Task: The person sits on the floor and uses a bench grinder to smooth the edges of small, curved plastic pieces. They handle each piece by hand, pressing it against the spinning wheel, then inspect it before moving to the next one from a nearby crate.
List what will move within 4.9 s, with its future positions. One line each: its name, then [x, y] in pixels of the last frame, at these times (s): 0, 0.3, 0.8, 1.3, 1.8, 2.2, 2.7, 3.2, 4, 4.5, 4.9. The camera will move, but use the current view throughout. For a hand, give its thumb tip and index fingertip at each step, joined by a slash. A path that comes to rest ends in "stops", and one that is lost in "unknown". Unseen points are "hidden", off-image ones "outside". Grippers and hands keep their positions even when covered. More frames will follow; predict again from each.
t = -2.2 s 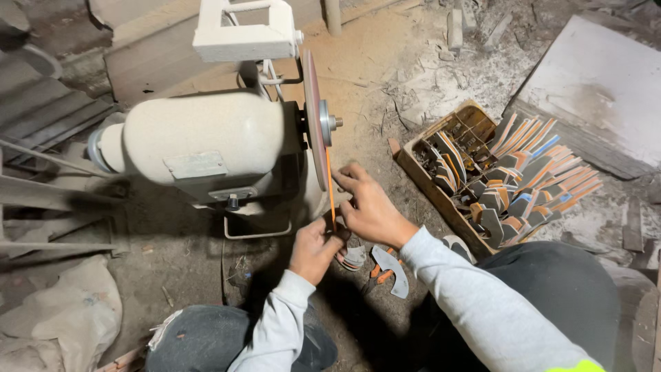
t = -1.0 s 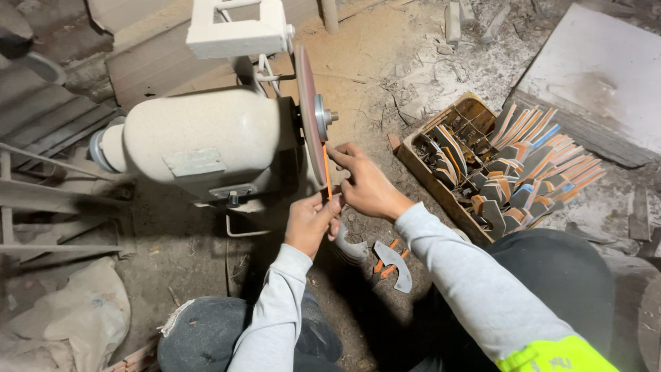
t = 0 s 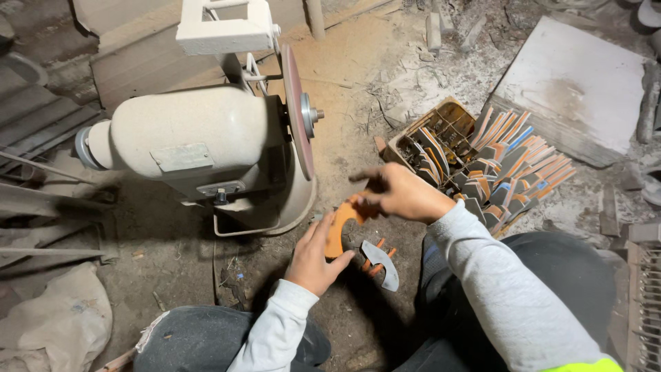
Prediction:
orange curved plastic piece: [344, 217] [319, 183] [323, 205] [320, 188] [317, 181] [325, 212] [317, 185] [340, 205] [333, 220] [317, 175] [323, 204]
left hand: [355, 251]/[331, 204] [329, 206]/[332, 196] [340, 235]/[338, 223] [334, 214]/[333, 201] [325, 203]/[331, 201] [339, 254]/[306, 218] [332, 219]/[333, 202] [347, 245]/[328, 211] [331, 262]/[325, 237] [327, 206]/[328, 194] [333, 254]/[332, 231]
right hand: [363, 200]/[354, 185] [332, 179]/[315, 154] [346, 202]/[322, 180] [334, 187]/[323, 166] [330, 180]/[319, 162] [359, 222]/[338, 211] [329, 191]/[319, 165] [345, 190]/[346, 191] [353, 234]/[333, 216] [330, 171]/[318, 152] [345, 219]/[327, 197]

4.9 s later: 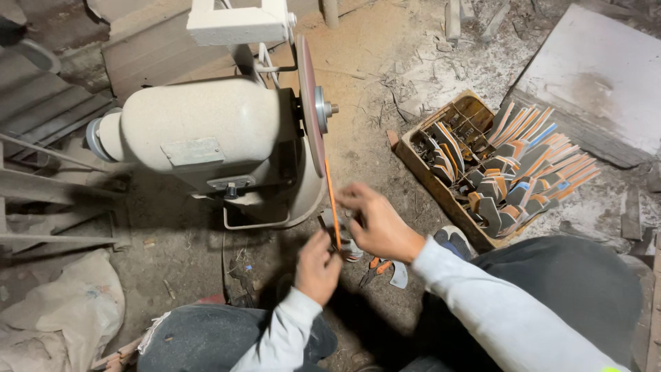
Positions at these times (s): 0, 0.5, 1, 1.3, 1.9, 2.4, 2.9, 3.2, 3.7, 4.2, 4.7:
orange curved plastic piece: [334, 205] [329, 179] [329, 197] [347, 213] [332, 196] [348, 217] [330, 183] [328, 164] [352, 214] [327, 172] [353, 200]
left hand: [342, 256]/[341, 233] [338, 214]/[336, 196] [337, 242]/[331, 219] [337, 263]/[332, 231] [337, 249]/[334, 220] [341, 271]/[335, 240] [338, 224]/[325, 201] [335, 195]/[335, 178] [344, 261]/[336, 230] [337, 205]/[333, 181] [340, 249]/[335, 219]
right hand: [356, 222]/[338, 199] [343, 185]/[328, 158] [346, 212]/[333, 185] [364, 224]/[350, 211] [349, 208]/[331, 177] [370, 231]/[349, 211] [345, 197]/[331, 169] [340, 169]/[325, 139] [374, 235]/[351, 216] [342, 173]/[329, 142] [367, 225]/[347, 207]

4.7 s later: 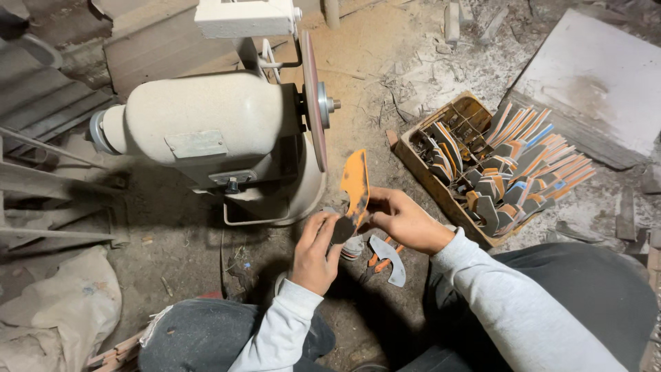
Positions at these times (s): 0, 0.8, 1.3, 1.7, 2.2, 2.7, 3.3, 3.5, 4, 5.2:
orange curved plastic piece: [353, 196] [330, 164] [353, 236] [351, 221] [332, 171] [333, 212] [329, 171] [331, 172] [328, 196] [327, 210]
left hand: [340, 244]/[336, 215] [335, 194]/[334, 179] [378, 261]/[369, 254] [350, 242]/[328, 213] [333, 196]/[326, 184] [341, 238]/[328, 211] [333, 194]/[335, 180] [334, 200]/[338, 183] [337, 227]/[320, 201] [319, 241]/[299, 204]
right hand: [367, 221]/[347, 203] [342, 173]/[330, 143] [374, 263]/[351, 227] [373, 213]/[369, 213] [343, 179]/[329, 147] [354, 214]/[336, 192] [341, 170]/[329, 146] [344, 178]/[331, 152] [357, 206]/[336, 189] [370, 220]/[356, 219]

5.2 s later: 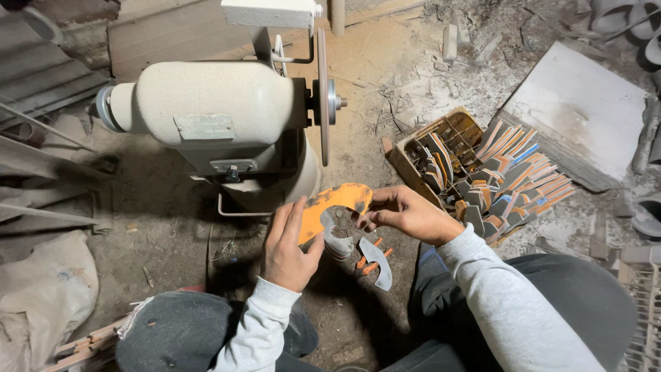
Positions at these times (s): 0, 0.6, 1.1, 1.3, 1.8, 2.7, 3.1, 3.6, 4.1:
orange curved plastic piece: [333, 200] [349, 210] [344, 175] [332, 159] [341, 204] [366, 257] [382, 254] stops
gray-white curved plastic piece: [335, 240] [335, 240] [335, 240] [335, 240] [335, 240] [335, 240] [312, 183] hidden hidden
left hand: [318, 233]/[302, 195] [327, 229]/[318, 190] [353, 221]/[351, 205] [336, 191]/[341, 180] [333, 245]/[328, 218] [330, 257]/[319, 232] [324, 254]/[314, 226] [353, 246]/[366, 235] [359, 237]/[347, 200]
right hand: [370, 217]/[355, 215] [364, 210]/[363, 213] [350, 189]/[350, 175] [347, 168]/[335, 142] [367, 218]/[351, 202] [370, 257]/[370, 233] [350, 240]/[343, 227] [389, 191]/[379, 182] [369, 176]/[367, 155]

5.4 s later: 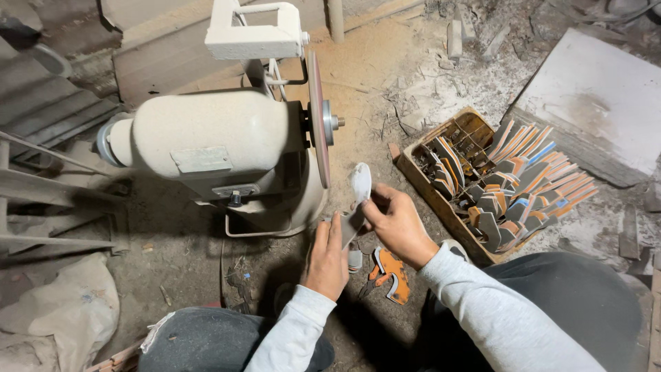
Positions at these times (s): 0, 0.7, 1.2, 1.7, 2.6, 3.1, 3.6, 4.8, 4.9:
gray-white curved plastic piece: [356, 204] [332, 182] [361, 219] [332, 185] [359, 230] [365, 197] [333, 179] [349, 205] [339, 191]
left hand: [348, 249]/[337, 211] [342, 207]/[345, 197] [353, 259]/[336, 224] [337, 198]/[344, 205] [357, 256]/[336, 211] [376, 254]/[358, 233] [336, 197]/[344, 201] [356, 237]/[348, 214] [340, 215]/[344, 205]
right hand: [360, 202]/[355, 197] [348, 179]/[334, 149] [368, 220]/[360, 210] [346, 186]/[333, 149] [385, 227]/[375, 217] [366, 213]/[381, 200] [351, 184]/[335, 150] [358, 188]/[355, 172] [348, 189]/[340, 167]

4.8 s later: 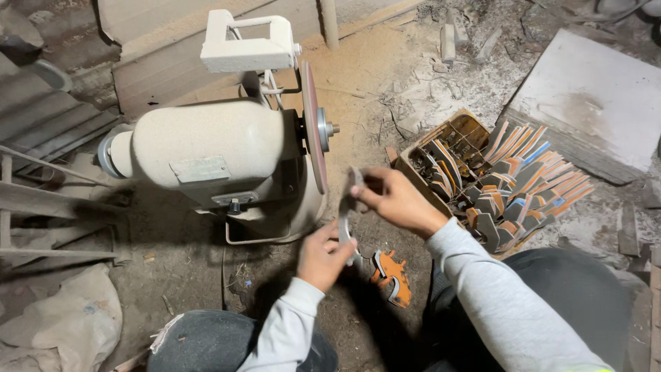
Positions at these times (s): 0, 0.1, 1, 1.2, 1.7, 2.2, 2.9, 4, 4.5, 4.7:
gray-white curved plastic piece: [346, 212] [336, 199] [333, 218] [331, 206] [335, 230] [333, 209] [331, 199] [333, 211] [361, 224] [362, 210]
left hand: [354, 243]/[346, 220] [338, 222]/[342, 211] [339, 256]/[331, 235] [331, 222]/[341, 218] [340, 254]/[346, 242] [335, 235]/[341, 222] [328, 215]/[335, 218] [338, 245]/[332, 222] [356, 259]/[326, 226] [369, 255]/[359, 239]
right hand: [355, 195]/[351, 179] [345, 196]/[337, 174] [363, 231]/[345, 210] [343, 203]/[333, 177] [355, 227]/[337, 205] [346, 215]/[335, 192] [338, 199]/[329, 179] [356, 217]/[339, 207] [375, 234]/[381, 228] [365, 219]/[377, 206]

